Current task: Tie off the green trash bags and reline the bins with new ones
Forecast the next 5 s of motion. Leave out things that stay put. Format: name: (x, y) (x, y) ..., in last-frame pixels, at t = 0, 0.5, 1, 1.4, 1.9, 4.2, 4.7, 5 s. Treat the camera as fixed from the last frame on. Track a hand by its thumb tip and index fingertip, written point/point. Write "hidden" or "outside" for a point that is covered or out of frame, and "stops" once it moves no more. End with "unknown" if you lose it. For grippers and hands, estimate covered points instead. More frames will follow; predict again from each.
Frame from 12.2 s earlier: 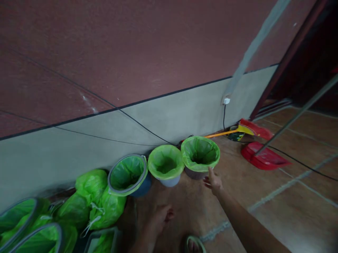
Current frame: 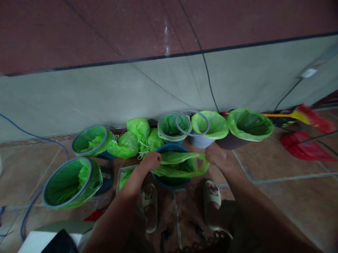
left hand: (158, 161)/(160, 162) (165, 182)/(169, 172) (168, 172)/(169, 163) (166, 168)/(166, 157) (157, 179)/(162, 176) (171, 168)/(168, 170) unknown

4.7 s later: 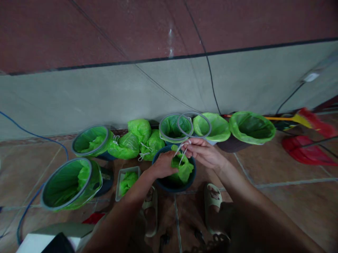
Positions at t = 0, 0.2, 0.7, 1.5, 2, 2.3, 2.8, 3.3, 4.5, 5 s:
right hand: (185, 147)/(183, 147) (187, 141)/(185, 142) (178, 156)/(181, 162) (185, 167)/(184, 172) (181, 158)/(175, 158) (178, 158)/(175, 158) (186, 150)/(183, 150) (183, 150)/(181, 152) (181, 162)/(183, 166) (178, 153)/(178, 158)

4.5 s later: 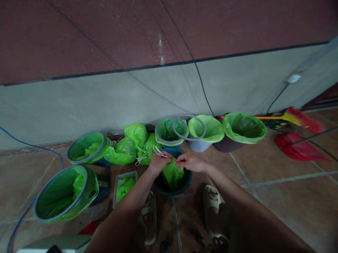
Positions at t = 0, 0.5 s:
right hand: (176, 165)/(178, 169) (173, 157)/(173, 161)

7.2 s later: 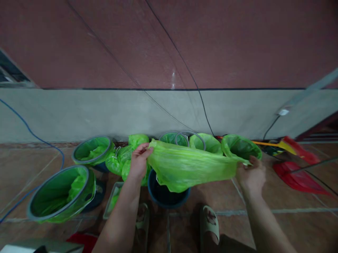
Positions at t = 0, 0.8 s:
empty green trash bag: (187, 166) (196, 167)
left hand: (154, 149)/(150, 147) (178, 172)/(181, 167)

